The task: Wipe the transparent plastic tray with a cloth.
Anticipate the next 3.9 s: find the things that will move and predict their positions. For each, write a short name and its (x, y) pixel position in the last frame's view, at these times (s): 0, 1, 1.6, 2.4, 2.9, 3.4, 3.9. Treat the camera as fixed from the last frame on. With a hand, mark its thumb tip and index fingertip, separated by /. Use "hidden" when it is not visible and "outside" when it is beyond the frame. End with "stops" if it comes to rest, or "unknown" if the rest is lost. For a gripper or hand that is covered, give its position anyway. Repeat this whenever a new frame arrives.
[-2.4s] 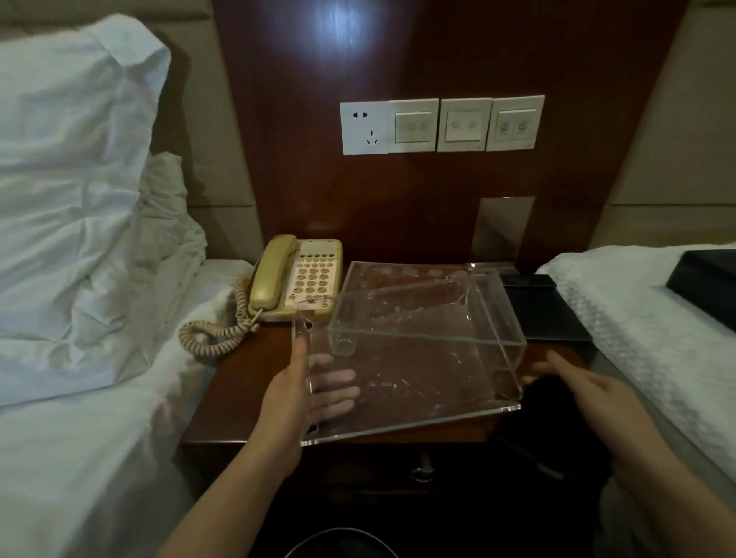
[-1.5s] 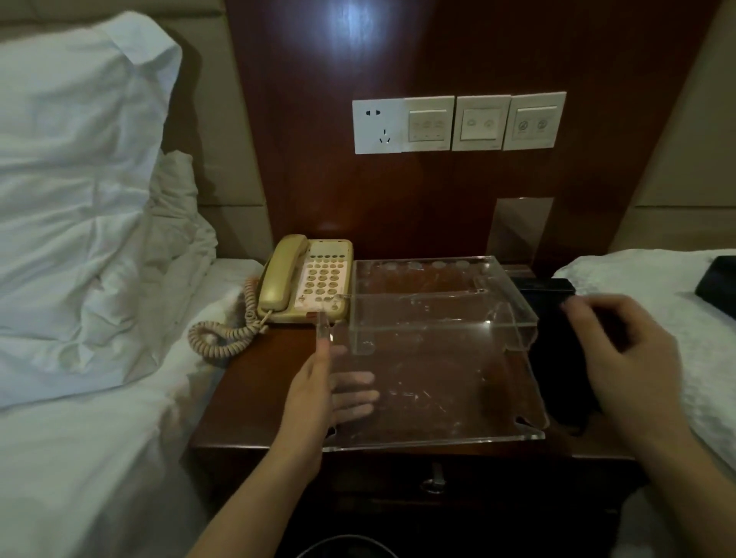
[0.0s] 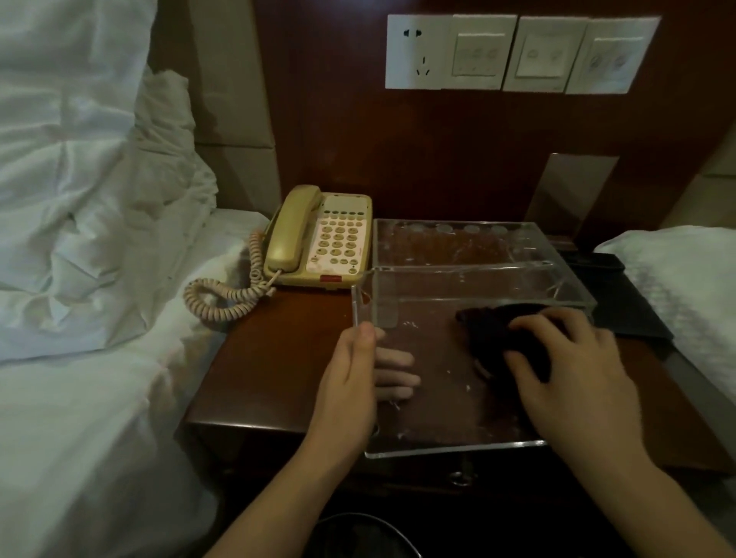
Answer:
transparent plastic tray: (474, 362) (478, 357) (480, 356) (489, 361) (494, 360) (513, 377) (499, 371)
dark cloth: (506, 339) (519, 366) (507, 369) (490, 333) (434, 320) (418, 288) (509, 303)
left hand: (368, 324)/(386, 330) (363, 315)/(388, 325) (365, 315)/(387, 323) (370, 316)/(396, 325) (381, 318)/(400, 318) (386, 323)/(398, 297) (390, 327)/(384, 294)
right hand: (507, 351)/(512, 321) (485, 390)/(491, 372) (489, 375)/(492, 337) (484, 342)/(484, 297) (435, 342)/(427, 297) (395, 285)/(394, 239) (484, 300)/(481, 254)

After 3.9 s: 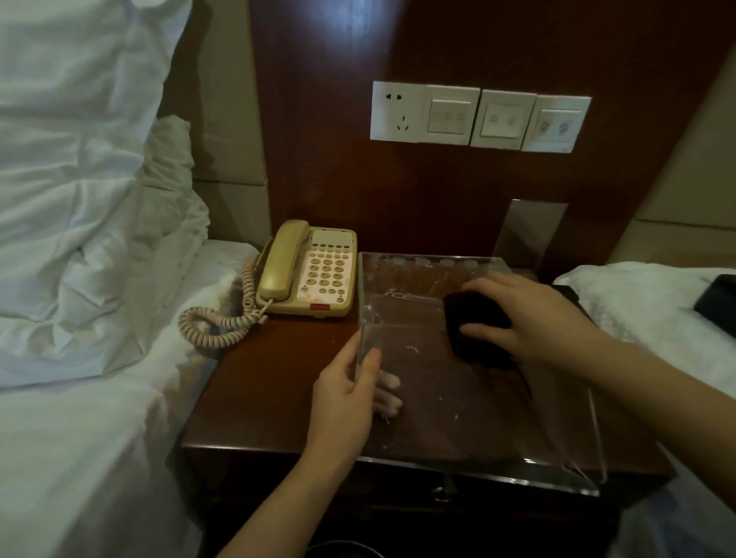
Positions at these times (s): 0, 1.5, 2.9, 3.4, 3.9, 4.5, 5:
transparent plastic tray: (474, 389) (457, 378) (452, 374) (457, 374) (457, 372) (457, 370) (459, 365)
dark cloth: (481, 328) (538, 330) (542, 373) (552, 397) (541, 362) (506, 359) (431, 337)
left hand: (377, 350)/(371, 320) (368, 348)/(354, 317) (365, 350)/(354, 315) (368, 348)/(357, 316) (366, 347)/(353, 314) (363, 333)/(382, 345) (362, 330)/(380, 340)
right hand: (459, 326)/(456, 285) (535, 324)/(562, 308) (540, 343)/(558, 361) (553, 375)/(563, 389) (540, 335)/(550, 348) (497, 346)/(514, 328) (430, 352)/(436, 315)

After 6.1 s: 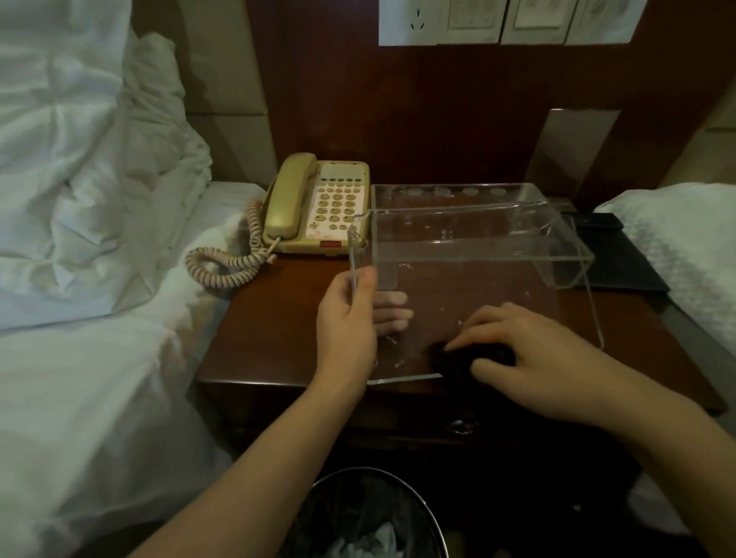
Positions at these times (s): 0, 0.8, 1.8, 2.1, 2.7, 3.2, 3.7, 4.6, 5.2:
transparent plastic tray: (474, 295) (466, 294) (490, 309) (489, 317) (507, 293) (512, 293) (531, 191) (473, 292) (463, 316)
dark cloth: (474, 366) (408, 381) (508, 278) (414, 336) (454, 295) (476, 281) (666, 188) (611, 289) (647, 270)
left hand: (367, 267)/(378, 272) (366, 268)/(378, 273) (380, 265)/(393, 273) (372, 274)/(398, 285) (402, 241)/(446, 238) (396, 234)/(468, 228) (431, 117)/(406, 106) (367, 248)/(349, 235) (368, 269)/(362, 258)
right hand: (460, 358)/(432, 345) (400, 387)/(372, 351) (504, 265)/(523, 234) (393, 346)/(375, 303) (435, 262)/(421, 239) (434, 252)/(426, 212) (590, 83)/(578, 26) (628, 215)/(570, 223) (623, 236)/(624, 221)

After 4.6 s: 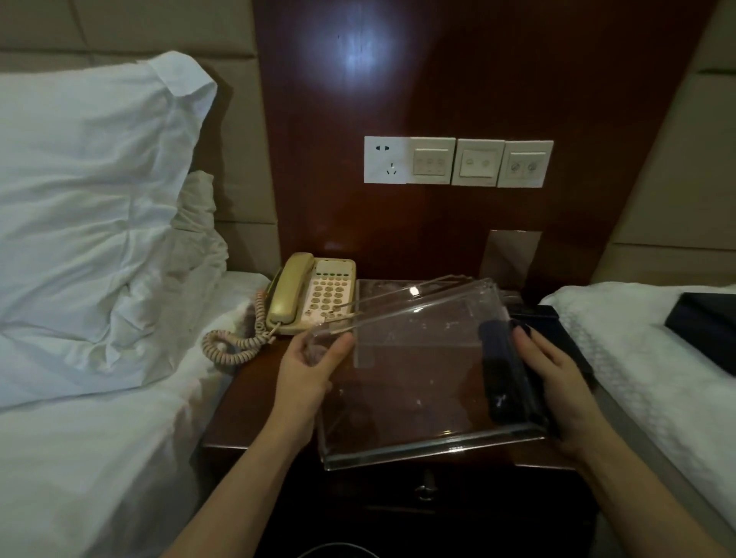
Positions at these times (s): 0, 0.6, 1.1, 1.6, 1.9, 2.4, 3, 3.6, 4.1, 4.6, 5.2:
transparent plastic tray: (423, 374) (420, 392) (419, 404) (420, 401) (416, 402) (414, 399) (419, 404) (419, 409) (419, 404) (409, 404) (417, 401)
dark cloth: (511, 374) (544, 359) (453, 360) (369, 356) (402, 354) (456, 351) (408, 354) (446, 358) (497, 359) (480, 362) (512, 378)
left hand: (348, 338)/(336, 326) (348, 354)/(345, 344) (343, 339)/(348, 353) (319, 328)/(353, 336) (324, 328)/(352, 351) (321, 324)/(346, 349) (348, 333)/(357, 341) (358, 349)/(352, 360) (354, 339)/(348, 349) (343, 343)/(332, 371) (350, 347)/(340, 367)
right hand: (508, 326)/(487, 325) (524, 335)/(528, 323) (451, 350)/(448, 329) (357, 346)/(359, 328) (388, 339)/(393, 327) (437, 331)/(441, 316) (392, 339)/(393, 322) (422, 350)/(433, 327) (479, 339)/(490, 317) (459, 349)/(481, 308) (501, 334)/(490, 353)

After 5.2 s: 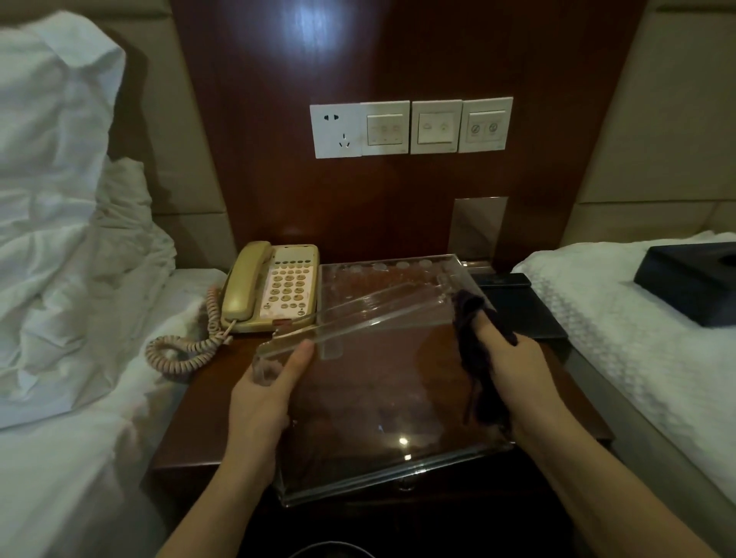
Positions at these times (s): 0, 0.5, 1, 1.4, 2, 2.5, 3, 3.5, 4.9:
transparent plastic tray: (382, 391) (384, 382) (384, 386) (379, 360) (379, 349) (365, 359) (372, 345) (374, 351) (378, 350)
dark cloth: (481, 354) (485, 337) (491, 364) (488, 350) (469, 351) (402, 350) (343, 366) (358, 366) (341, 350)
left hand: (304, 340)/(298, 363) (316, 341)/(290, 369) (315, 338)/(296, 366) (310, 345)/(294, 375) (316, 340)/(296, 375) (312, 335)/(295, 372) (286, 334)/(326, 350) (291, 332)/(324, 365) (288, 334)/(325, 348)
right hand: (466, 309)/(457, 330) (471, 287)/(459, 312) (475, 309)/(461, 316) (462, 329)/(472, 316) (445, 360)/(469, 313) (383, 365)/(394, 323) (304, 376)/(309, 334) (323, 369)/(325, 334) (303, 356)/(303, 321)

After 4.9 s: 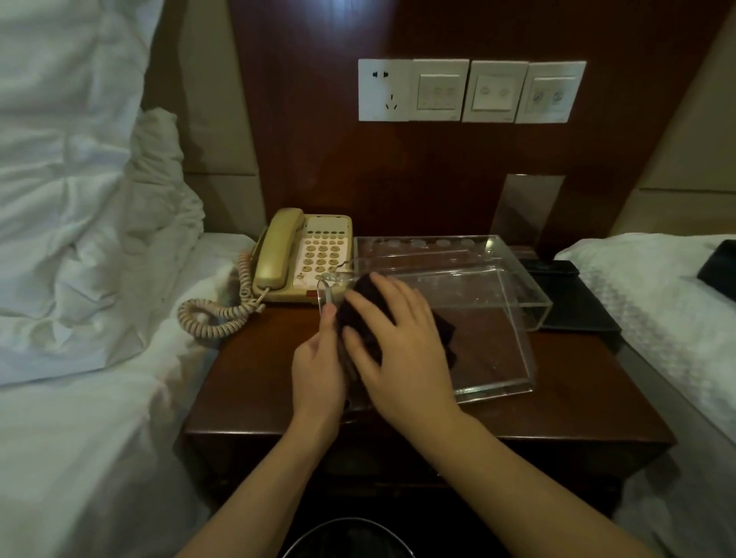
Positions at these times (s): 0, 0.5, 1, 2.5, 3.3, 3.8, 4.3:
transparent plastic tray: (428, 329) (429, 335) (388, 295) (385, 325) (410, 328) (458, 319) (428, 367)
dark cloth: (389, 326) (470, 336) (457, 308) (418, 298) (494, 359) (536, 338) (502, 338)
left hand: (333, 305)/(369, 322) (340, 296)/(342, 361) (350, 253)/(402, 325) (357, 264)/(426, 255) (305, 293)/(368, 339) (429, 325)/(429, 341) (512, 274)/(421, 191)
right hand: (349, 329)/(349, 292) (432, 334)/(438, 299) (433, 305)/(432, 246) (376, 252)/(399, 199) (461, 329)/(516, 324) (496, 307)/(582, 290) (454, 384)/(488, 256)

